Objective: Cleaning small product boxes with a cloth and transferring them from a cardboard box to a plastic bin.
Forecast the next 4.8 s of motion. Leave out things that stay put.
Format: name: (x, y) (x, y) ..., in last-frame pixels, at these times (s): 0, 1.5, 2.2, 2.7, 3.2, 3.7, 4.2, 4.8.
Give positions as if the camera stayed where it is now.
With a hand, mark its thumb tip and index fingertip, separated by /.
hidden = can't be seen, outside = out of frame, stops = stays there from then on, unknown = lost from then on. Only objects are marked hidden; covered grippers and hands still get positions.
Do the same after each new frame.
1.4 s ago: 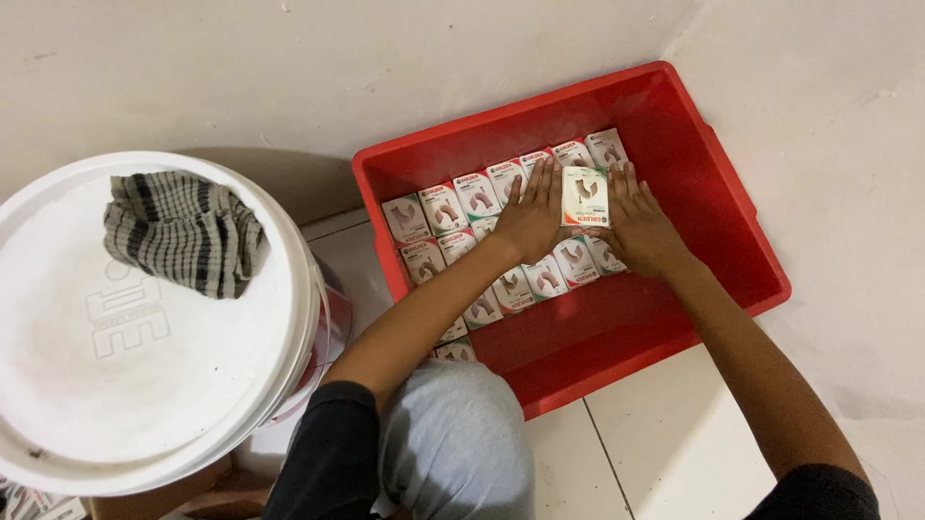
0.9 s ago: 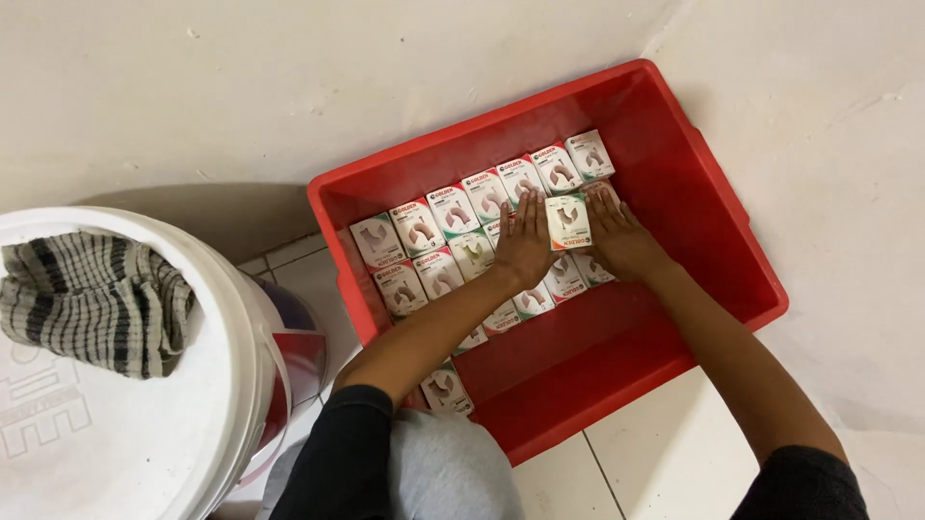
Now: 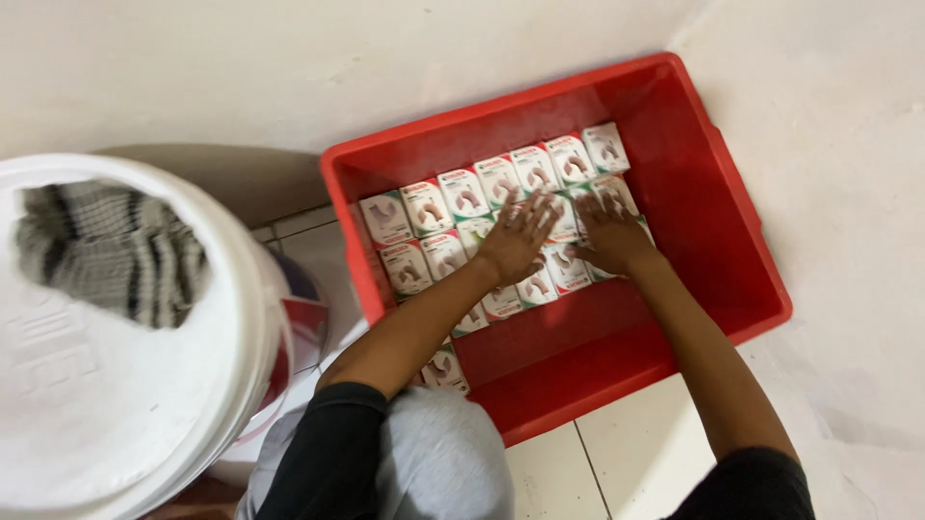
small white Golden product box: (561, 217) (576, 239) stops
left hand: (542, 267)/(557, 208) (393, 335)/(313, 208) (205, 291)/(93, 213) (248, 368)/(332, 407) (55, 374)/(165, 361) (138, 352)/(184, 300) outside outside
right hand: (566, 253)/(580, 202) outside/(98, 327) (48, 378)/(51, 355) (154, 481)/(96, 434) (57, 371)/outside (2, 461)/outside outside outside

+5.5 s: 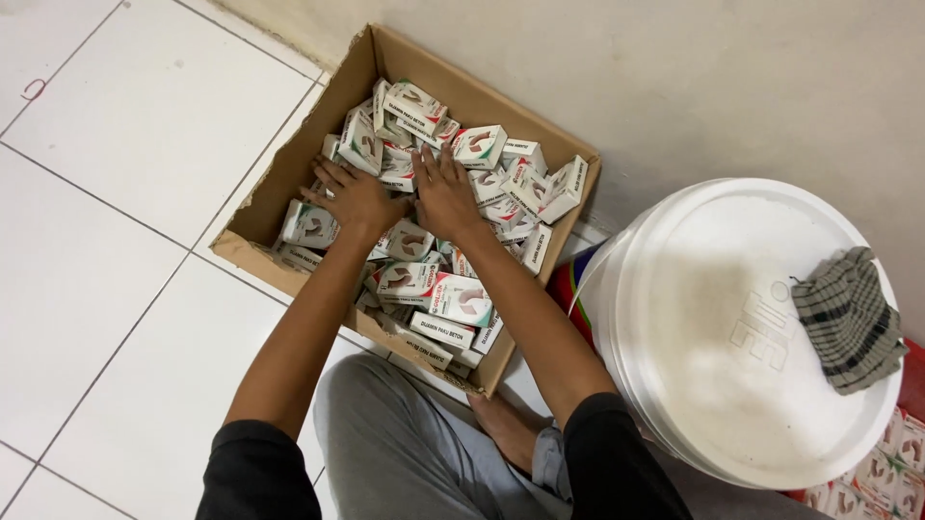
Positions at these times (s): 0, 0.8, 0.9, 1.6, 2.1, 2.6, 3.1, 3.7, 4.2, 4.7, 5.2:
small white Golden product box: (396, 166) (401, 185) (405, 189) (402, 189) (402, 186) (404, 166) (637, 201) (762, 325) (779, 327) (764, 325) (763, 326)
gray and black checked cloth: (848, 319) (848, 319) (848, 319) (848, 319) (848, 319) (848, 319) (848, 319) (848, 319) (886, 302) (839, 346) (841, 340)
left hand: (392, 194)/(343, 165) (411, 210)/(371, 170) (411, 215)/(376, 165) (412, 204)/(369, 161) (415, 201)/(372, 162) (432, 229)/(366, 139) (653, 337)/(656, 160) (723, 388)/(755, 255) (776, 391)/(809, 276) (756, 385)/(787, 268) (757, 385)/(791, 261)
right hand: (419, 203)/(418, 154) (419, 214)/(426, 165) (418, 218)/(426, 166) (424, 219)/(417, 184) (412, 215)/(419, 177) (415, 207)/(433, 149) (638, 293)/(753, 220) (801, 388)/(831, 322) (884, 330)/(887, 289) (825, 382)/(823, 336) (824, 373)/(824, 332)

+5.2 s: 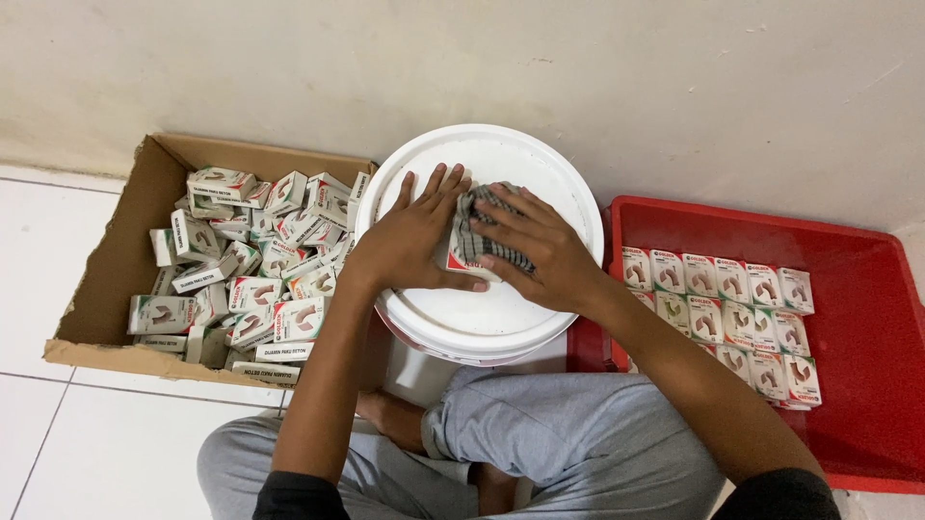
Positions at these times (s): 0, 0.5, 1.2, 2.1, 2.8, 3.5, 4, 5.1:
gray and black checked cloth: (493, 228) (493, 224) (474, 260) (494, 214) (484, 242) (472, 256) (484, 235) (486, 222)
left hand: (474, 291)/(467, 182) (477, 292)/(465, 188) (445, 285)/(461, 183) (482, 294)/(463, 190) (469, 293)/(459, 191) (448, 283)/(458, 184) (471, 288)/(460, 183) (482, 293)/(460, 175)
right hand: (483, 260)/(468, 227) (481, 252)/(471, 214) (470, 291)/(449, 261) (487, 242)/(478, 204) (473, 271)/(457, 237) (468, 285)/(450, 255) (476, 267)/(460, 232) (477, 256)/(467, 211)

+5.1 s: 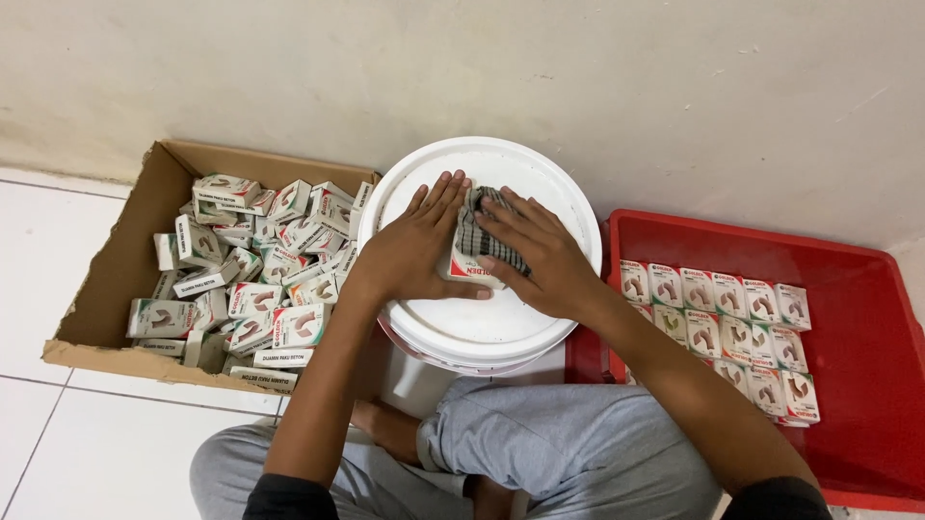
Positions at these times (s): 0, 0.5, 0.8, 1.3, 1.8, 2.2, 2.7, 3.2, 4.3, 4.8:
gray and black checked cloth: (491, 228) (491, 220) (481, 264) (490, 246) (538, 206) (553, 208) stops
left hand: (486, 299)/(467, 182) (486, 298)/(466, 184) (458, 289)/(467, 182) (475, 293)/(469, 185) (486, 298)/(469, 191) (484, 298)/(474, 196) (455, 295)/(456, 183) (449, 298)/(460, 198) (453, 265)/(443, 270) (458, 297)/(435, 225)
right hand: (482, 262)/(473, 217) (487, 254)/(478, 211) (474, 299)/(458, 263) (481, 282)/(464, 243) (528, 229)/(524, 204) (503, 252)/(486, 209) (490, 285)/(497, 203) (489, 295)/(498, 206) (489, 251)/(506, 285) (475, 285)/(499, 231)

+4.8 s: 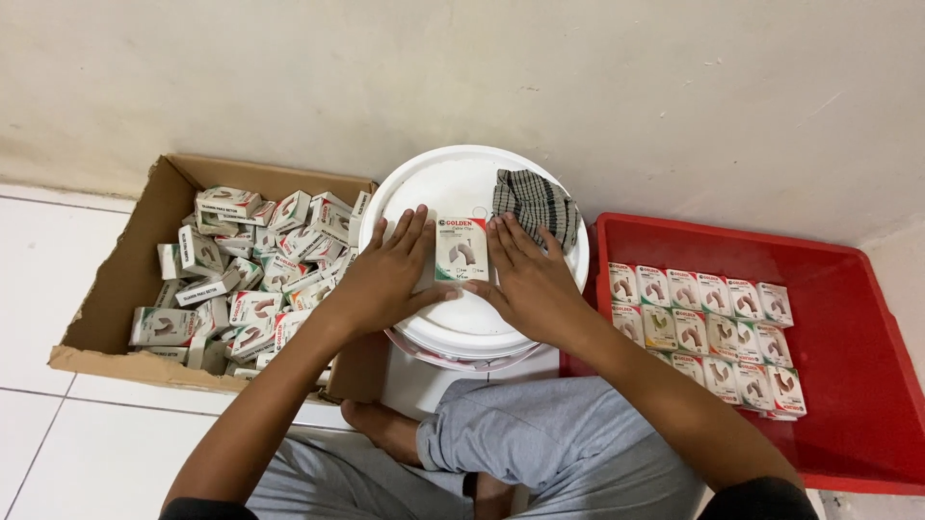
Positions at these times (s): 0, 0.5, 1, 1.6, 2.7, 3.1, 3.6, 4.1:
small white Golden product box: (461, 250) (466, 257) (469, 258) (467, 255) (472, 250) (467, 252) (472, 246) (477, 241)
gray and black checked cloth: (536, 207) (526, 207) (493, 231) (496, 235) (500, 215) (491, 234) (489, 243) (494, 259)
left hand: (453, 292)/(429, 225) (465, 304)/(462, 214) (467, 300)/(462, 212) (468, 295)/(462, 206) (480, 297)/(463, 200) (470, 297)/(462, 199) (454, 294)/(461, 199) (456, 292)/(460, 201)
right hand: (468, 280)/(490, 229) (521, 221)/(518, 202) (483, 257)/(472, 223) (475, 266)/(464, 232) (486, 252)/(476, 216) (475, 273)/(461, 237) (473, 284)/(457, 247) (476, 308)/(454, 268)

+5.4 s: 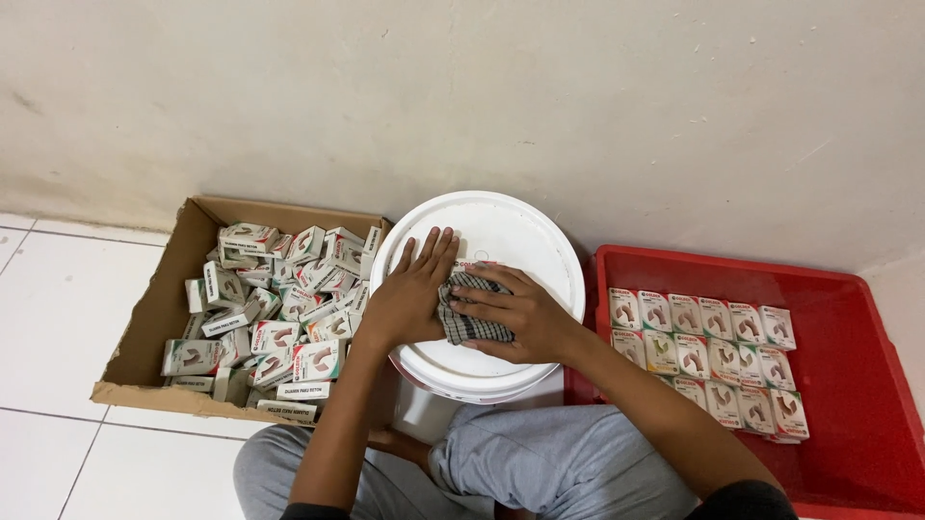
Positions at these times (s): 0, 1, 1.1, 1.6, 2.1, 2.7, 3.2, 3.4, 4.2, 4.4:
gray and black checked cloth: (476, 308) (479, 281) (474, 296) (482, 274) (475, 283) (472, 294) (473, 305) (484, 278) (490, 272) (477, 297)
left hand: (444, 328)/(455, 240) (471, 337)/(451, 243) (458, 334)/(452, 242) (478, 336)/(453, 242) (469, 336)/(452, 242) (462, 338)/(454, 243) (444, 334)/(453, 242) (471, 339)/(454, 244) (477, 339)/(455, 243) (465, 335)/(454, 242)
right hand: (466, 339)/(448, 304) (465, 317)/(457, 269) (465, 333)/(451, 290) (469, 304)/(461, 263) (464, 313)/(452, 277) (463, 323)/(451, 286) (464, 338)/(445, 306) (470, 303)/(459, 266) (477, 294)/(468, 260) (465, 326)/(452, 291)

